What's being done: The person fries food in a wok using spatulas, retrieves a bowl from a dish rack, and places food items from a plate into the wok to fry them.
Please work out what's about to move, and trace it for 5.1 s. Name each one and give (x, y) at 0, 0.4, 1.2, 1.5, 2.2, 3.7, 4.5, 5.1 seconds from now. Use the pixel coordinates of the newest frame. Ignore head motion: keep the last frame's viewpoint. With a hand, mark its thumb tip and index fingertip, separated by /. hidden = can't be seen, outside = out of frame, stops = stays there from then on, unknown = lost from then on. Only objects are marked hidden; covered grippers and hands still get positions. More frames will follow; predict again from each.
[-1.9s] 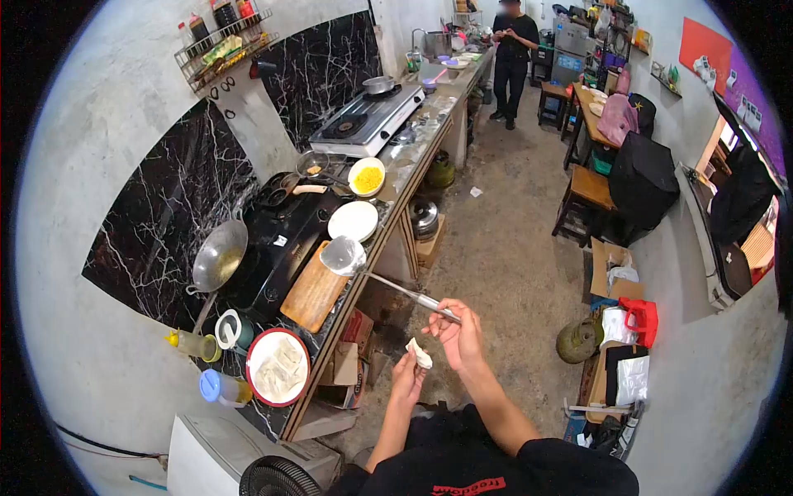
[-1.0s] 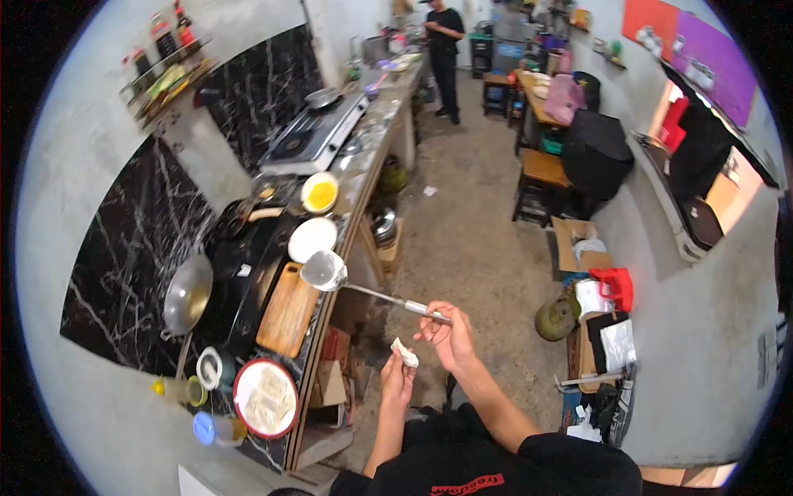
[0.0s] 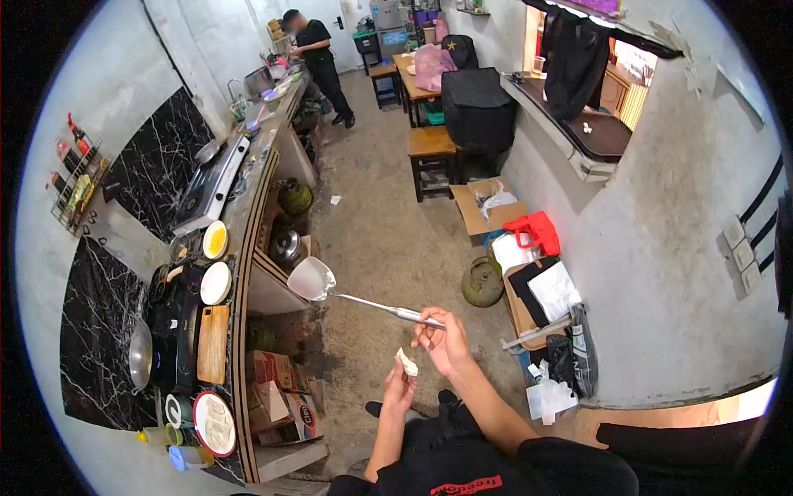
metal spatula: (359, 300) (360, 298) (242, 330) (196, 338) (157, 338) (158, 341) (196, 371) (163, 410)
white spring roll: (406, 362) (407, 351) (325, 384) (278, 378) (241, 391) (223, 423) (283, 442) (301, 439)
left hand: (395, 359)/(406, 357) (396, 347)/(407, 345) (316, 386)/(323, 378) (269, 380)/(275, 373) (234, 395)/(239, 389) (217, 431)/(220, 425) (277, 449)/(279, 439) (289, 443)/(296, 432)
right hand: (439, 314)/(424, 316) (446, 312)/(429, 315) (304, 307)/(293, 316) (240, 309)/(233, 317) (180, 304)/(177, 316) (184, 324)/(184, 330) (240, 355)/(238, 364) (199, 397)/(194, 404)

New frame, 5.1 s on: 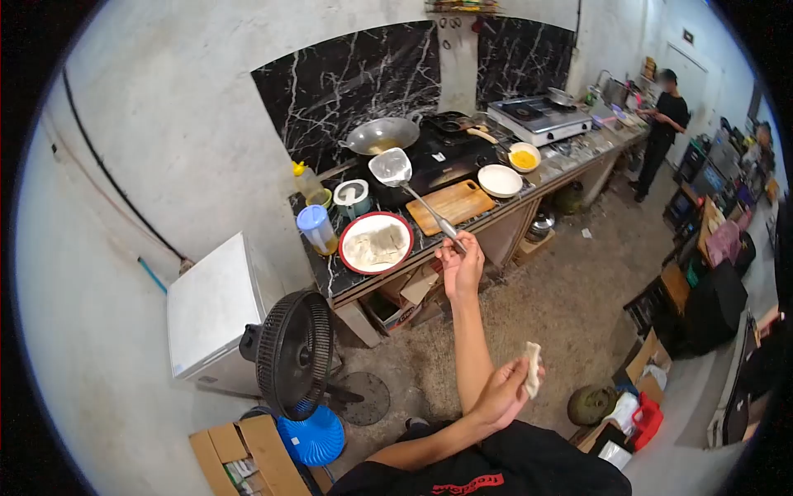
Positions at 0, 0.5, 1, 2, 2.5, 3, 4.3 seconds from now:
metal spatula: (418, 198) (455, 202) (446, 136) (400, 129) (408, 130) (404, 129) (384, 198)
white spring roll: (533, 370) (515, 368) (410, 279) (377, 250) (373, 254) (376, 249) (354, 201)
left hand: (519, 360)/(535, 360) (505, 356)/(513, 363) (402, 277)/(408, 274) (367, 244)/(375, 244) (364, 248)/(373, 249) (369, 242)/(370, 244) (349, 202)/(344, 200)
right hand: (469, 238)/(459, 235) (499, 244)/(491, 242) (493, 154)/(482, 152) (414, 132)/(407, 136) (424, 129)/(417, 134) (436, 135)/(426, 135) (431, 192)/(420, 195)

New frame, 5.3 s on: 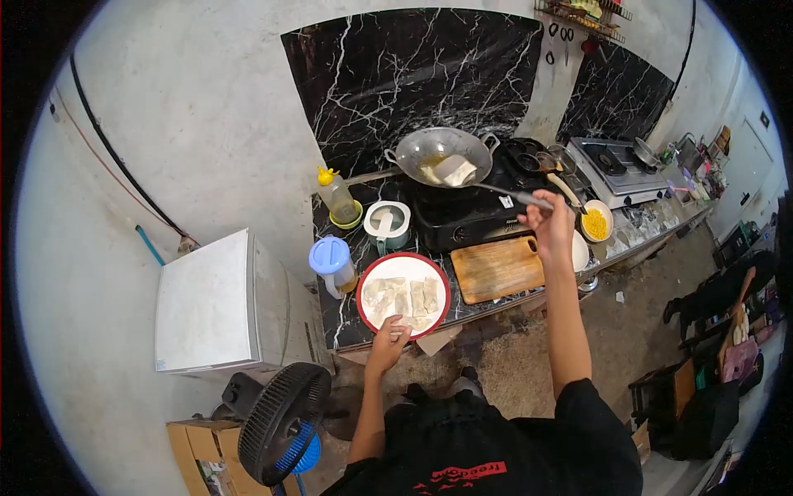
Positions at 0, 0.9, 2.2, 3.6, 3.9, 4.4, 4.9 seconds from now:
metal spatula: (493, 188) (483, 163) (487, 196) (588, 444) (603, 452) (594, 460) (587, 448)
left hand: (410, 330)/(401, 316) (400, 338)/(392, 328) (408, 346)/(403, 339) (518, 458)/(516, 447) (522, 464)/(521, 455) stops
right hand: (555, 195)/(536, 194) (491, 164)/(484, 168) (522, 241)/(513, 232) (566, 492)/(574, 471) outside/(581, 480) outside (552, 482)/(549, 489)

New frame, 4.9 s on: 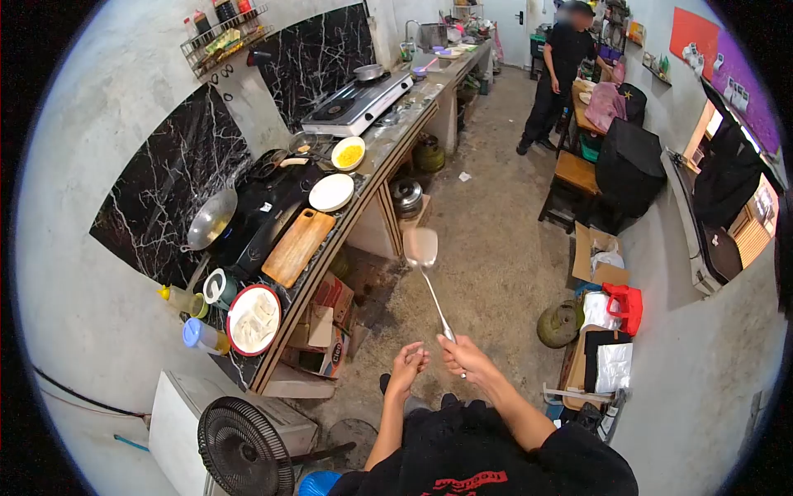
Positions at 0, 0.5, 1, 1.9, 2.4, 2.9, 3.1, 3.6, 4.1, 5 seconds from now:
metal spatula: (431, 288) (416, 292) (378, 305) (325, 297) (268, 295) (213, 271) (218, 298) stops
left hand: (421, 350)/(421, 344) (399, 347)/(395, 341) (367, 363)/(369, 359) (331, 353)/(339, 348) (279, 360)/(287, 355) (263, 371)/(269, 365) (258, 375)/(264, 369) (267, 377)/(272, 371) (265, 375)/(271, 370) (267, 369)/(275, 363)
right hand: (439, 339)/(448, 346) (432, 341)/(442, 348) (407, 352)/(416, 358) (358, 339)/(368, 344) (293, 334)/(300, 336) (228, 298)/(234, 303) (232, 334)/(237, 341) (235, 339)/(241, 348) (239, 335)/(245, 344) (242, 329)/(248, 340)

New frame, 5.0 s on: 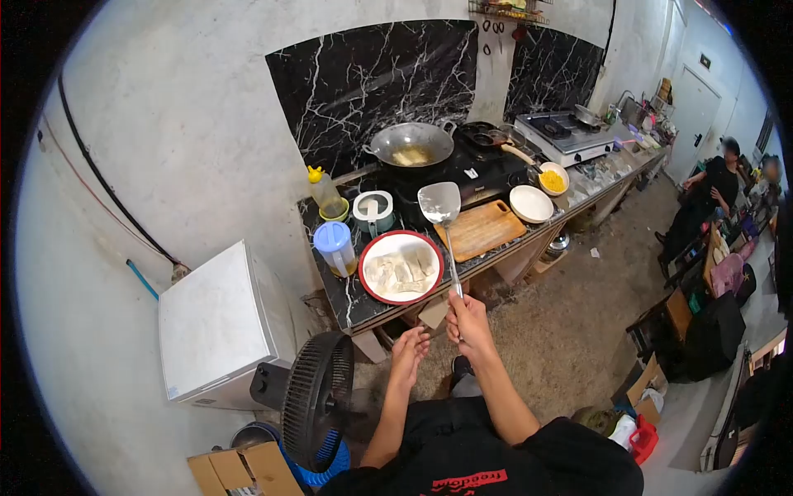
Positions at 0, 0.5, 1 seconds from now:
metal spatula: (449, 242) (451, 236) (445, 172)
left hand: (415, 332)/(422, 329) (411, 327)/(417, 323) (408, 320)/(413, 316)
right hand: (453, 291)/(452, 306) (455, 287)/(456, 297) (449, 209)/(452, 214)

